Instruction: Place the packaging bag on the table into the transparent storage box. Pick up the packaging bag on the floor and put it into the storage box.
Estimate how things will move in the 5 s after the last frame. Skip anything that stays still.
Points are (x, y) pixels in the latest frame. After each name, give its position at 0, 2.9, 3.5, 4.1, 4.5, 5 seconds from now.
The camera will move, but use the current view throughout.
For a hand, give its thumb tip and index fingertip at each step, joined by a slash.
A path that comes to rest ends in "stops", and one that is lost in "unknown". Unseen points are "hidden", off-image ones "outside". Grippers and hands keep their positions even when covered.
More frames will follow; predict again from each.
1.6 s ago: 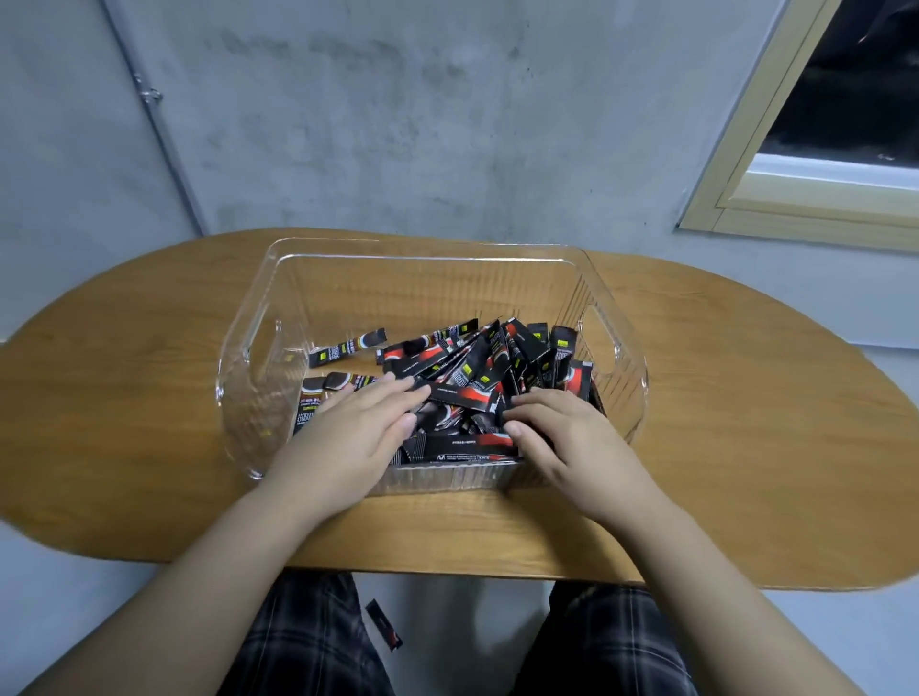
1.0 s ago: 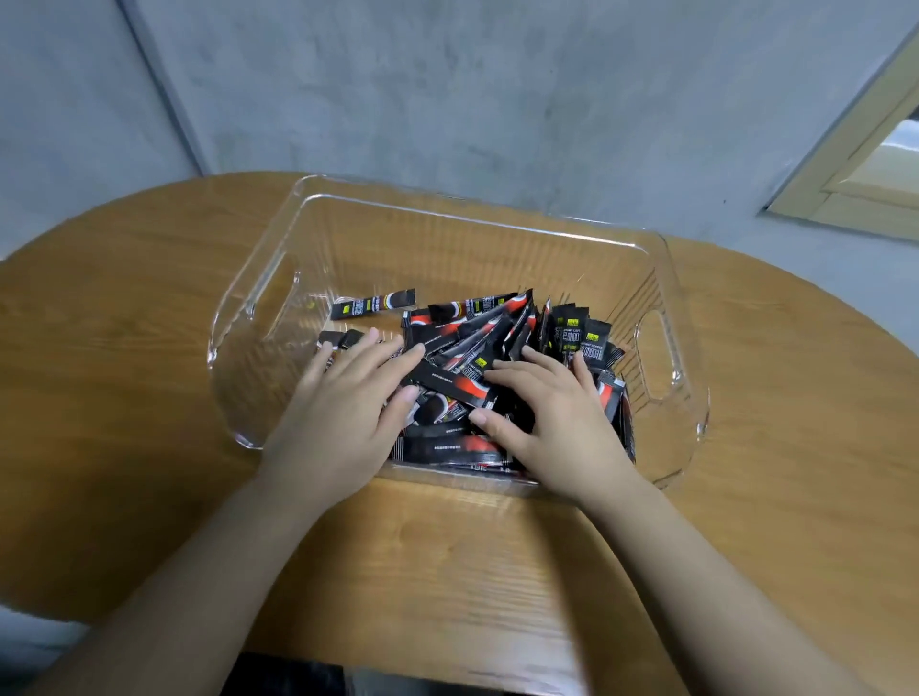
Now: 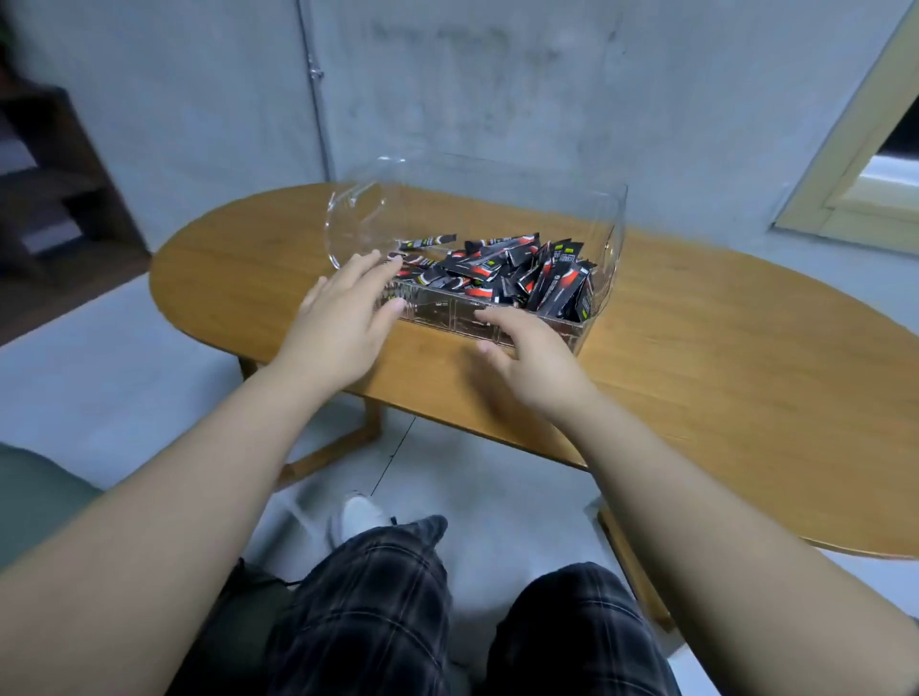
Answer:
black coffee sachet: hidden (364, 491) (287, 434) (279, 365) (513, 219) hidden
left hand: (397, 294)/(397, 251) (328, 489)/(306, 478) (254, 438)/(256, 426) (200, 309)/(219, 284) (425, 201)/(436, 188) (441, 248)/(435, 235)
right hand: (479, 340)/(475, 308) (355, 513)/(367, 500) (298, 442)/(289, 439) (309, 370)/(277, 343) (507, 243)/(503, 212) (509, 290)/(525, 288)

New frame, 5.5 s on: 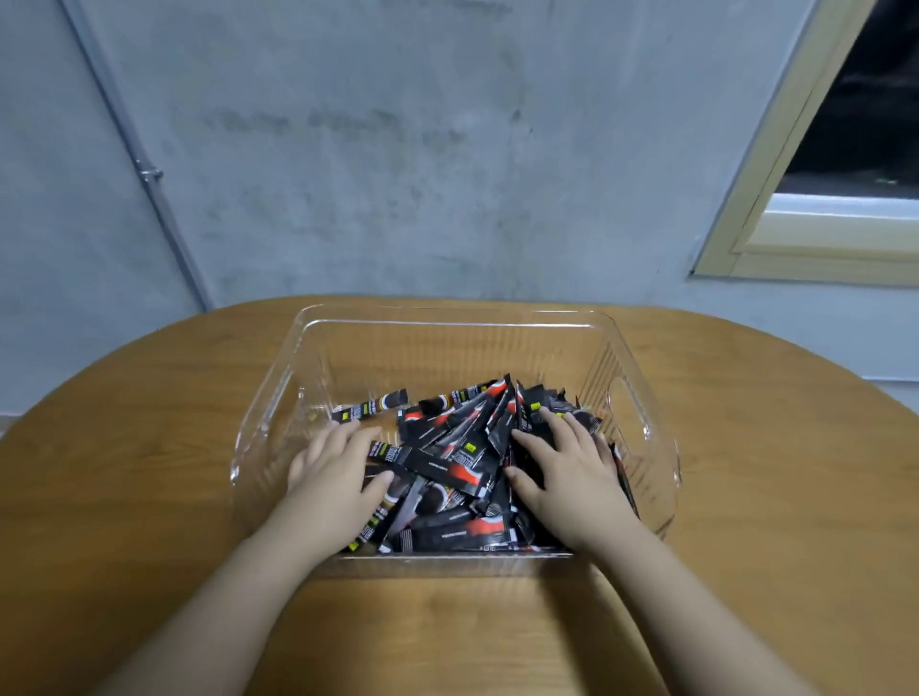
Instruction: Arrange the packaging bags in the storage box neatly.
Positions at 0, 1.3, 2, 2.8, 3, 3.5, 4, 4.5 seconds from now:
bunch of black and red sachets: (474, 466) (483, 518) (501, 502) (519, 519) (520, 523) (512, 528) (525, 512) (544, 508)
left hand: (390, 458)/(379, 414) (469, 469)/(454, 425) (378, 508)/(377, 470) (358, 524)/(358, 488) (347, 517)/(357, 489) (353, 518)/(361, 489) (356, 518)/(360, 488) (356, 532)/(371, 490)
right hand: (507, 459)/(514, 417) (504, 436)/(489, 396) (386, 495)/(432, 458) (393, 544)/(416, 509) (393, 550)/(409, 523) (401, 591)/(384, 539) (446, 619)/(412, 529) (424, 625)/(412, 563)

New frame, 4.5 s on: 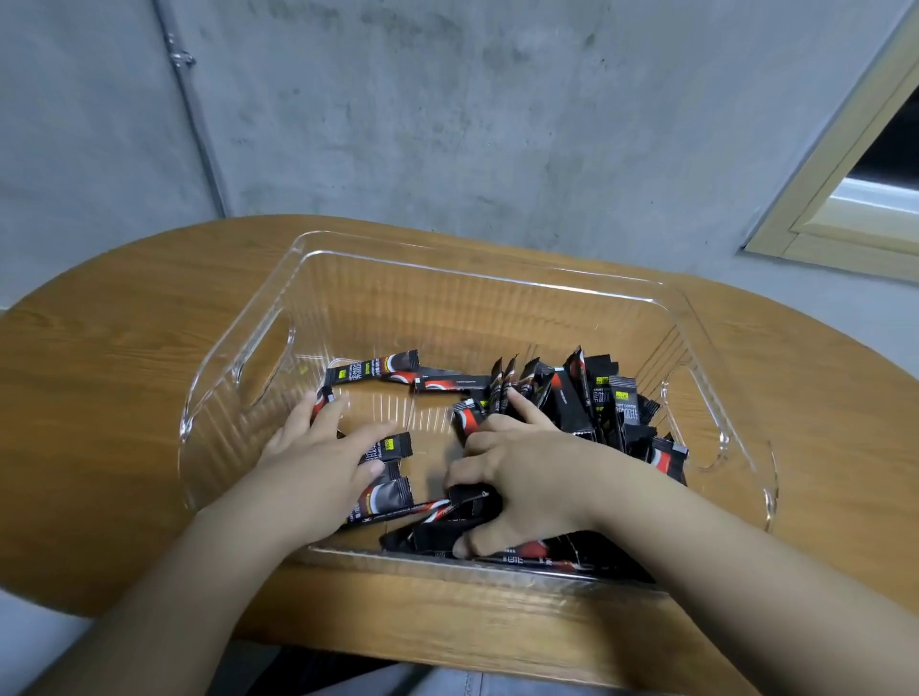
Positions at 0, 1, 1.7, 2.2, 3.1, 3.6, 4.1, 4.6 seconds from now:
bunch of black and red sachets: (582, 445) (570, 456) (564, 454) (566, 455) (569, 454) stops
left hand: (378, 445)/(396, 407) (367, 497)/(350, 401) (377, 545)/(403, 469) (388, 569)/(388, 560) (377, 543)/(380, 427) (365, 532)/(379, 437) (334, 462)/(403, 406) (337, 495)/(395, 410)
right hand: (447, 540)/(434, 482) (420, 561)/(386, 477) (416, 554)/(382, 523) (432, 522)/(442, 529) (425, 524)/(461, 523) (425, 513)/(409, 465) (408, 537)/(398, 458) (403, 522)/(405, 445)

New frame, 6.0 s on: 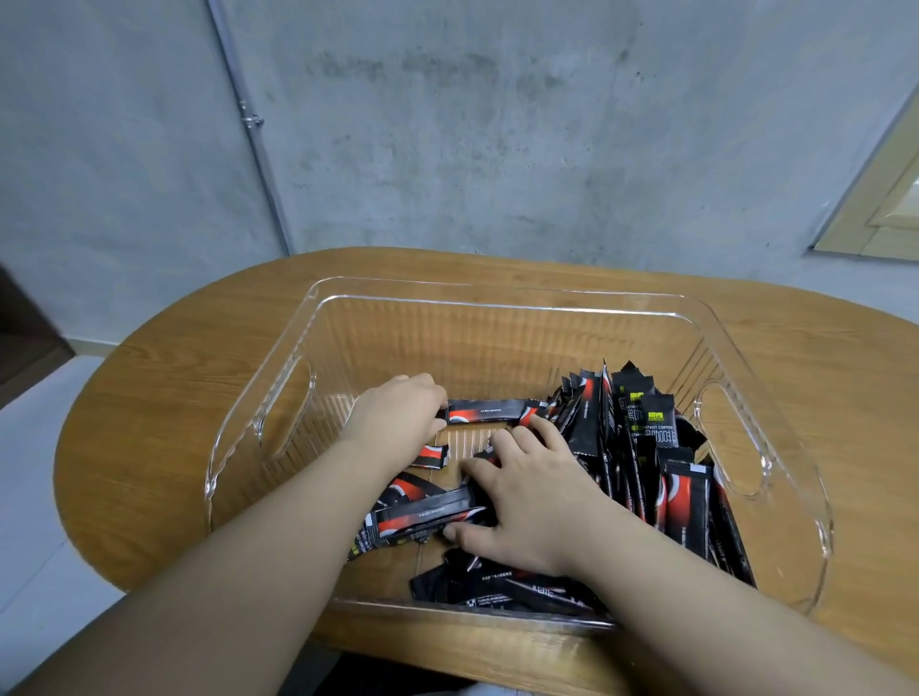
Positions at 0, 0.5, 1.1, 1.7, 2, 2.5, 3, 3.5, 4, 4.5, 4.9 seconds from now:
black sachet with yellow label: hidden hidden hidden hidden hidden (406, 436) (423, 435) (424, 438) (400, 437) stops
black and red sachet: hidden (450, 409) (438, 412) (424, 416) (407, 416) stops
black and red sachet: (411, 488) (411, 488) (411, 488) (411, 488) (411, 488) (411, 488) (411, 488) (411, 488) (414, 495) (416, 499) (433, 499)
black and red sachet: (424, 515) (424, 515) (424, 515) (424, 515) (424, 515) (424, 515) (424, 515) (424, 515) (421, 523) (426, 546) (416, 552)
black sachet with yellow label: hidden hidden hidden hidden hidden hidden hidden hidden hidden (427, 518) (454, 548)
left hand: (446, 413)/(443, 395) (443, 432)/(428, 399) (422, 416)/(430, 419) (360, 418)/(388, 418) (401, 428)/(387, 406) (377, 450)/(376, 438) (389, 428)/(407, 411) (393, 446)/(408, 431) (393, 507)/(411, 475) (416, 467)/(420, 473) (436, 508)/(444, 475)
right hand: (448, 530)/(462, 456) (450, 526)/(465, 458) (451, 529)/(458, 454) (447, 527)/(460, 457) (451, 531)/(460, 458) (451, 529)/(458, 449) (451, 529)/(458, 454) (451, 527)/(459, 461) (451, 525)/(439, 475) (464, 504)/(443, 487) (469, 501)/(454, 508)

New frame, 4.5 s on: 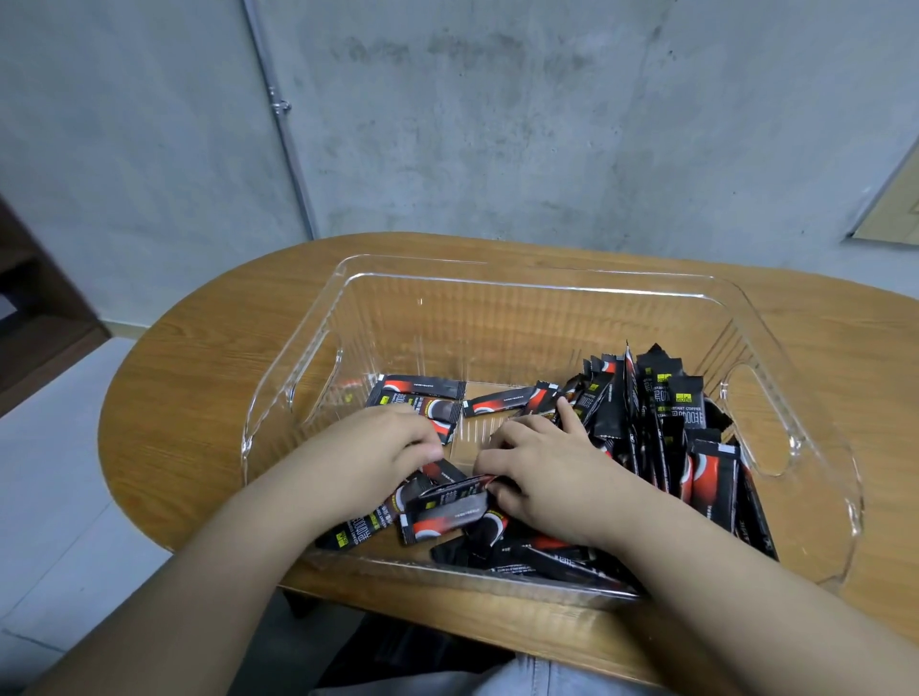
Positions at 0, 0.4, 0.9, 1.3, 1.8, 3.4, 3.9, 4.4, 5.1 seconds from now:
black and red sachet: (438, 471) (454, 473) (457, 481) (444, 462) (438, 438) (423, 449) stops
black and red sachet: hidden hidden hidden (409, 491) (409, 491) (426, 464) (427, 469) (428, 475) (446, 484)
black sachet with yellow label: (369, 521) (369, 521) (369, 521) (369, 521) (369, 521) (369, 521) (369, 521) (379, 522) (415, 516)
black sachet with yellow label: (448, 491) (473, 520) stops
left hand: (439, 441)/(442, 448) (457, 482)/(465, 452) (451, 478)/(461, 458) (417, 457)/(429, 444) (395, 440)/(413, 414) (396, 457)/(438, 430) unknown
right hand: (484, 479)/(464, 463) (490, 476)/(474, 483) (491, 476)/(479, 482) (489, 474)/(476, 477) (488, 475)/(471, 474) (490, 475)/(474, 479) stops

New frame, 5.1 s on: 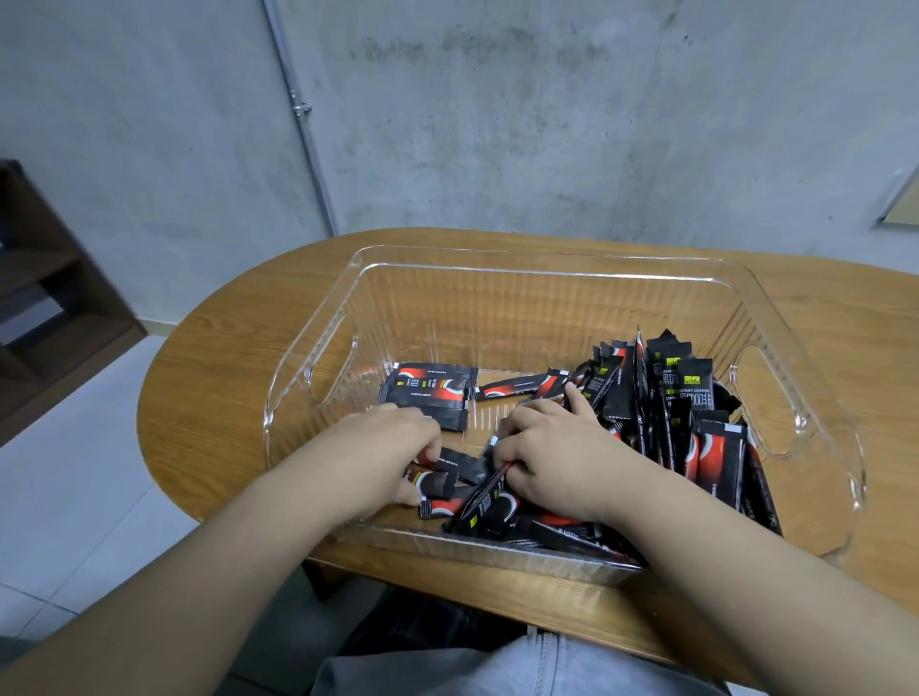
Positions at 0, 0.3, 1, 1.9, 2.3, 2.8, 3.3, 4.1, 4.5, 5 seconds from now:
black and red sachet: (457, 464) (467, 468) (449, 436) (443, 434) stops
black sachet with yellow label: (421, 481) (432, 477) (439, 469) (435, 458) stops
black and red sachet: (447, 505) (447, 505) (447, 505) (447, 505) (447, 505) (454, 502) (445, 518) (432, 503) (427, 512) (414, 512)
black sachet with yellow label: (480, 498) (480, 498) (480, 498) (481, 486) (426, 473) hidden hidden (433, 472) (426, 489) (424, 486)
left hand: (430, 484)/(447, 443) (440, 475)/(473, 439) (445, 466)/(470, 413) (499, 485)/(485, 491) (386, 451)/(388, 465) (440, 489)/(446, 480) (476, 514)/(464, 506) (433, 522)/(449, 459) (424, 524)/(459, 476) (393, 510)/(413, 480)
right hand: (499, 456)/(487, 463) (498, 455)/(490, 463) (497, 456)/(486, 462) (496, 456)/(485, 451) (496, 464)/(498, 468) (494, 465)/(495, 472) (497, 465)/(501, 473) (498, 465)/(504, 477) (500, 464)/(503, 477) (502, 464)/(499, 449)

